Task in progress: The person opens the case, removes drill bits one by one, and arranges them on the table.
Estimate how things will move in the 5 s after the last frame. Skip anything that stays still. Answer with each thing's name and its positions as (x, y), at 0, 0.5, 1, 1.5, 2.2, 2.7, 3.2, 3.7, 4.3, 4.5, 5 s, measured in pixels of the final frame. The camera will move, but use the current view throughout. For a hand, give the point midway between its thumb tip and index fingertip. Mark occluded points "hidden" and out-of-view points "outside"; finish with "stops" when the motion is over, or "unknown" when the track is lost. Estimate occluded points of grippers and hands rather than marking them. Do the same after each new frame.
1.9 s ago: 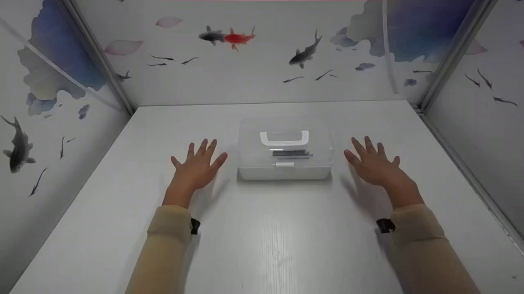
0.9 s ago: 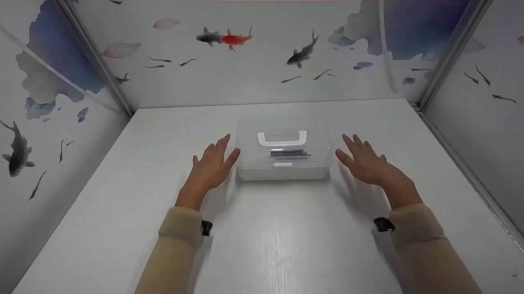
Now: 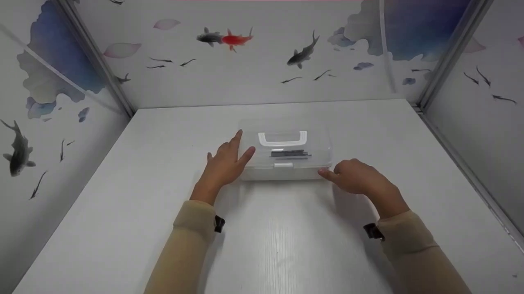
right hand: (330, 180) (308, 178) (298, 175) (294, 172) (292, 171) (292, 172) (293, 171) (293, 173) (293, 175) (292, 180) (298, 195)

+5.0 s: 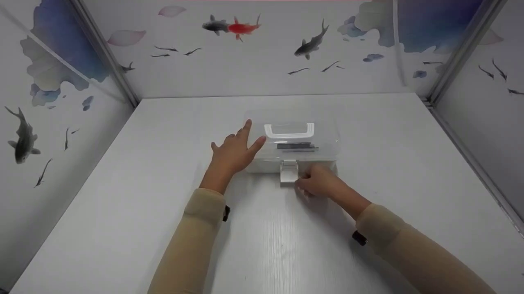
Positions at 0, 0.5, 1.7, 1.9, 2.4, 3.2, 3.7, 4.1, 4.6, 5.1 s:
left hand: (262, 130) (261, 130) (261, 130) (261, 130) (261, 130) (263, 138) (262, 136) (262, 132) (262, 126) (260, 119)
right hand: (303, 188) (308, 189) (340, 163) (340, 157) (334, 155) (331, 154) (331, 154) (329, 151) stops

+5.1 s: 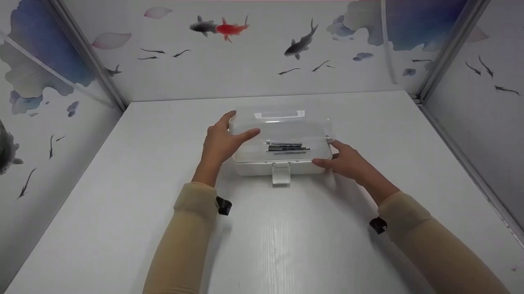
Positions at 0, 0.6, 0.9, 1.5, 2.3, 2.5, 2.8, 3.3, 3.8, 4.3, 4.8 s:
left hand: (251, 122) (250, 114) (249, 110) (246, 99) (247, 98) (248, 99) (247, 100) (247, 97) (249, 98) (247, 99) (242, 93)

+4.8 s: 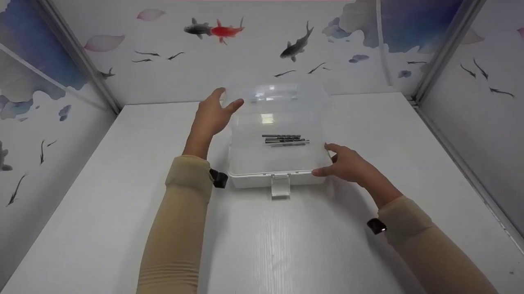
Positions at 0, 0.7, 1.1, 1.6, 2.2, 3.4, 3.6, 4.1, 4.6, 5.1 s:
left hand: (237, 97) (229, 99) (229, 97) (229, 96) (229, 97) (228, 102) (228, 102) (231, 110) (238, 127) (245, 153)

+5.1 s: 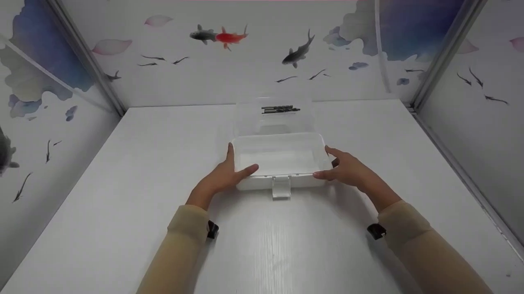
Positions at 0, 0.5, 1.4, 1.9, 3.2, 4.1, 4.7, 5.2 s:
dark metal drill bit: (283, 110) (283, 110) (283, 110) (283, 110) (283, 110) (282, 110) (289, 108) (300, 102)
right hand: (322, 162) (322, 161) (325, 140) (316, 121) (297, 108) (300, 112) (306, 109) (317, 97)

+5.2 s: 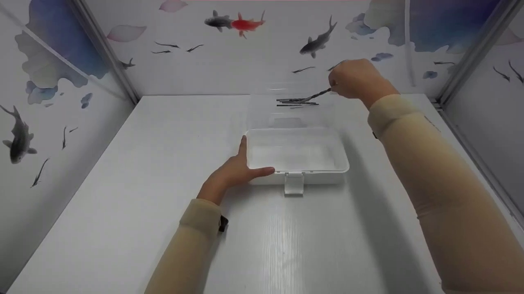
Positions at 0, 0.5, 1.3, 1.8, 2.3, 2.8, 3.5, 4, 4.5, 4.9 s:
dark metal drill bit: (318, 95) (325, 91) (342, 89) (360, 103) (372, 124) (369, 139) (369, 148) stops
right hand: (336, 90) (344, 89) (364, 88) (380, 103) (391, 124) (388, 138) (387, 150) (386, 151) (387, 151) (387, 144)

